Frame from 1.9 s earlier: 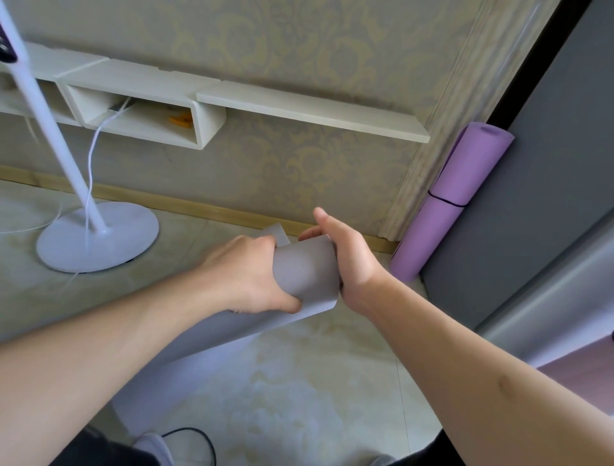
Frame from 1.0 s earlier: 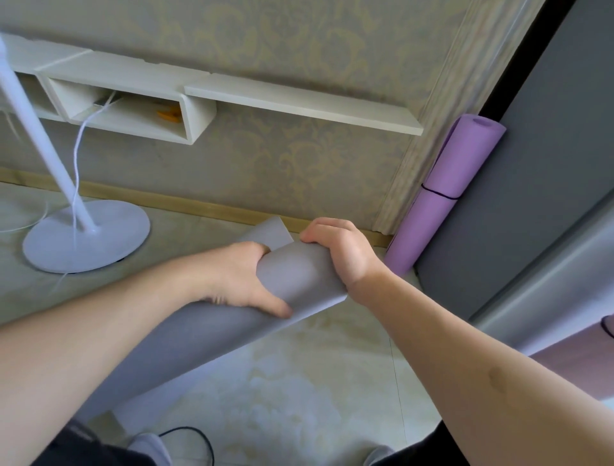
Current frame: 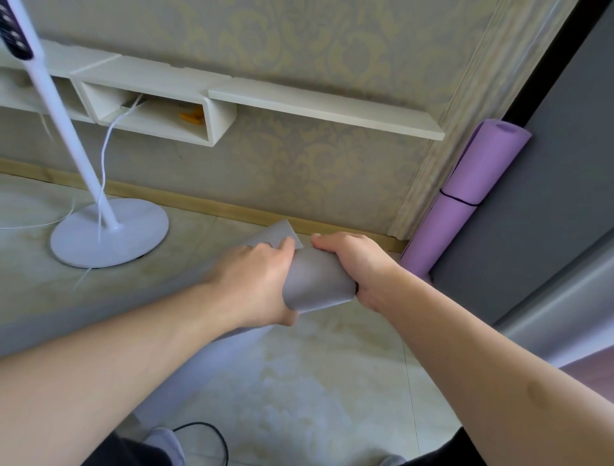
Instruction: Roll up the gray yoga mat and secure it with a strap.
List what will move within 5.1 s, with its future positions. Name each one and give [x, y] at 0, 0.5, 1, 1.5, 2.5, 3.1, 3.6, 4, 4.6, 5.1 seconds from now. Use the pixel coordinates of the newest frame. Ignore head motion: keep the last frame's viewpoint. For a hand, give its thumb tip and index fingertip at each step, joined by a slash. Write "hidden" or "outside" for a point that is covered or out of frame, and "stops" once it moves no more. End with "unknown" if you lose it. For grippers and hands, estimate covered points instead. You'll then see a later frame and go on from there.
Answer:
gray yoga mat: [230, 341] [216, 336] [218, 339] [215, 335] [214, 339] [212, 325] [211, 330] [214, 332] [216, 340] [209, 333]
left hand: [292, 308]/[280, 262] [299, 312]/[273, 272] [276, 302]/[264, 248] [281, 306]/[260, 267] [290, 313]/[269, 270] [293, 308]/[273, 269] [311, 292]/[262, 272] [318, 299]/[275, 266] [280, 299]/[265, 256] [299, 305]/[267, 262]
right hand: [308, 238]/[308, 246] [305, 225]/[312, 245] [323, 226]/[321, 241] [307, 235]/[317, 234] [308, 220]/[313, 229] [323, 226]/[320, 223] [307, 217]/[301, 238] [300, 221]/[310, 232] [315, 221]/[312, 231] [300, 227]/[313, 234]

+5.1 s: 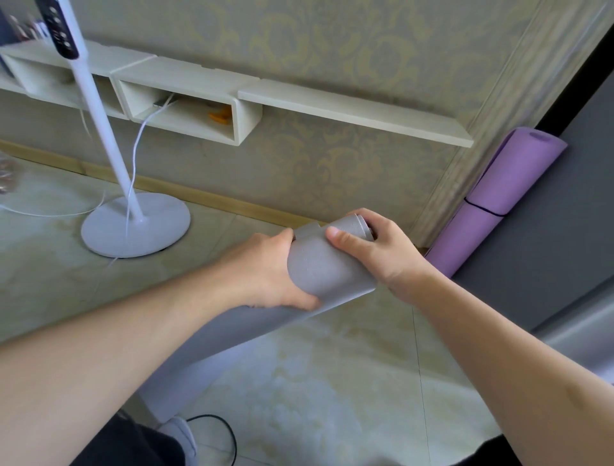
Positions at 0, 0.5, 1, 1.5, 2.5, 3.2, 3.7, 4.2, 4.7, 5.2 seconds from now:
gray yoga mat: [232, 329] [233, 329] [237, 326] [236, 326] [208, 265] [298, 220] [307, 209] [344, 275] [336, 273] [328, 279]
left hand: [321, 307]/[291, 262] [317, 298]/[288, 264] [320, 287]/[279, 248] [283, 303]/[268, 261] [238, 302]/[230, 281] [347, 255]/[372, 232] [385, 249]/[408, 208] [331, 311]/[321, 249] [314, 288]/[308, 242] [306, 303]/[296, 262]
right hand: [326, 230]/[338, 236] [330, 263]/[330, 217] [318, 241]/[326, 224] [353, 215]/[358, 221] [225, 318]/[225, 314] [300, 311]/[308, 318] [391, 271]/[409, 201] [460, 301]/[452, 263] [382, 323]/[386, 261] [369, 305]/[363, 252]

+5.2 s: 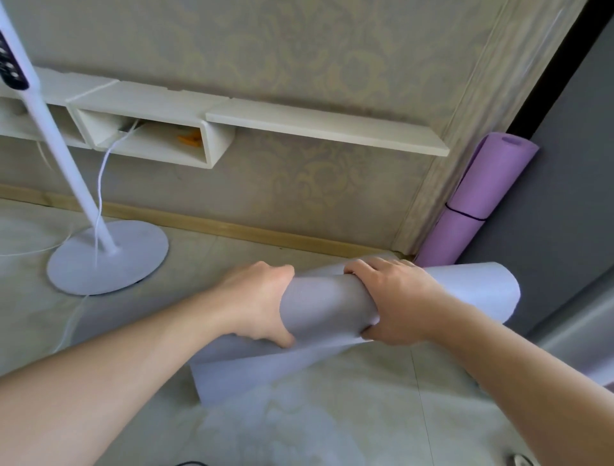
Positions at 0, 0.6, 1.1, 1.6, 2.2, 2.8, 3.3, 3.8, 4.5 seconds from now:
gray yoga mat: [312, 312] [332, 323] [330, 327] [324, 319] [331, 320] [333, 321] [335, 313] [329, 311] [324, 322]
left hand: [289, 343]/[275, 298] [312, 350]/[307, 296] [311, 362]/[312, 295] [316, 356]/[311, 297] [321, 352]/[311, 298] [321, 351]/[319, 294] [321, 341]/[320, 286] [311, 336]/[311, 282] [300, 352]/[310, 289]
right hand: [357, 336]/[347, 277] [366, 348]/[361, 292] [360, 343]/[358, 295] [354, 326]/[352, 290] [353, 339]/[352, 287] [350, 338]/[349, 289] [351, 332]/[350, 278] [362, 333]/[356, 273] [346, 340]/[347, 285]

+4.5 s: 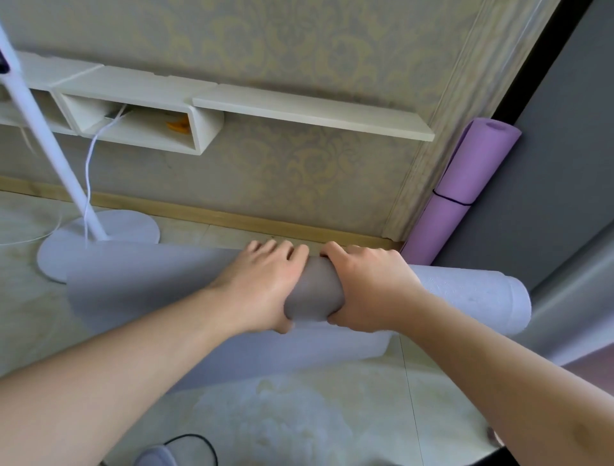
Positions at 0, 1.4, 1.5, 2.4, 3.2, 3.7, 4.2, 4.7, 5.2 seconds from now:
gray yoga mat: [309, 298] [302, 304] [298, 304] [301, 299] [297, 301] [306, 307] [303, 305] [306, 305] [304, 298]
left hand: [285, 326]/[296, 267] [292, 321]/[298, 267] [291, 322]/[294, 265] [284, 328]/[297, 256] [286, 321]/[295, 265] [293, 325]/[311, 262] [287, 333]/[303, 253] [291, 335]/[307, 255] [299, 322]/[306, 254]
right hand: [329, 313]/[330, 263] [318, 324]/[318, 267] [323, 337]/[316, 254] [320, 314]/[324, 256] [328, 335]/[321, 242] [318, 330]/[329, 268] [335, 322]/[338, 269] [330, 323]/[334, 267] [329, 309]/[336, 258]

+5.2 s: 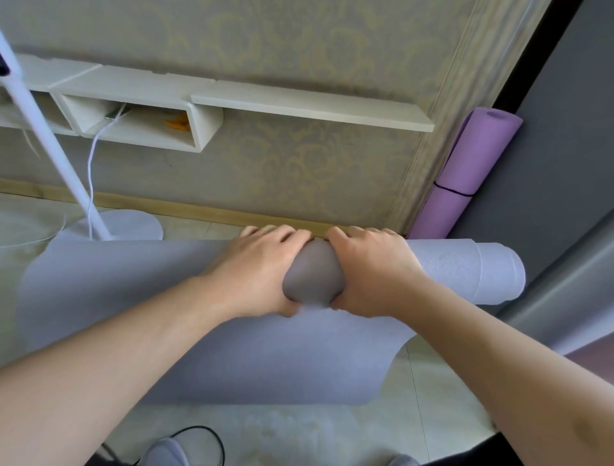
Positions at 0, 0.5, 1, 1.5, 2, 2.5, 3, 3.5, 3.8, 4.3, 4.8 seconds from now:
gray yoga mat: [305, 290] [299, 300] [303, 303] [308, 314] [305, 313] [299, 301] [300, 305] [301, 300] [301, 307] [304, 304] [304, 311]
left hand: [301, 313]/[307, 246] [286, 320]/[294, 261] [293, 327]/[304, 265] [296, 340]/[308, 273] [291, 347]/[309, 265] [289, 336]/[305, 259] [288, 329]/[298, 266] [298, 324]/[303, 260] [291, 348]/[301, 264] [293, 333]/[303, 267] [294, 335]/[304, 268]
right hand: [330, 300]/[337, 250] [324, 322]/[321, 257] [326, 335]/[322, 261] [328, 342]/[327, 273] [322, 336]/[328, 279] [319, 325]/[316, 260] [322, 330]/[314, 256] [322, 331]/[315, 249] [320, 323]/[322, 265] [324, 329]/[319, 260] [326, 345]/[312, 247]

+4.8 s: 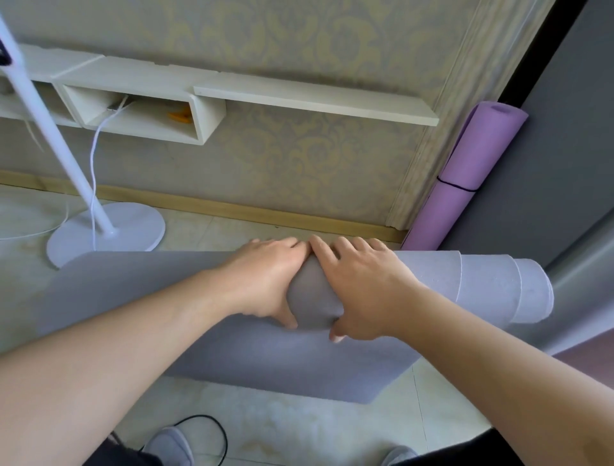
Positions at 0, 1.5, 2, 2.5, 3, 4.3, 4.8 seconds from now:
gray yoga mat: [307, 303] [301, 292] [303, 291] [309, 303] [302, 296] stops
left hand: [298, 326]/[308, 260] [299, 322]/[297, 261] [298, 317]/[295, 259] [303, 341]/[308, 268] [294, 333]/[299, 261] [293, 336]/[307, 247] [297, 328]/[304, 261]
right hand: [329, 336]/[316, 239] [332, 317]/[313, 242] [332, 324]/[310, 224] [318, 330]/[326, 265] [316, 320]/[315, 248] [325, 318]/[333, 257] [329, 324]/[321, 251]

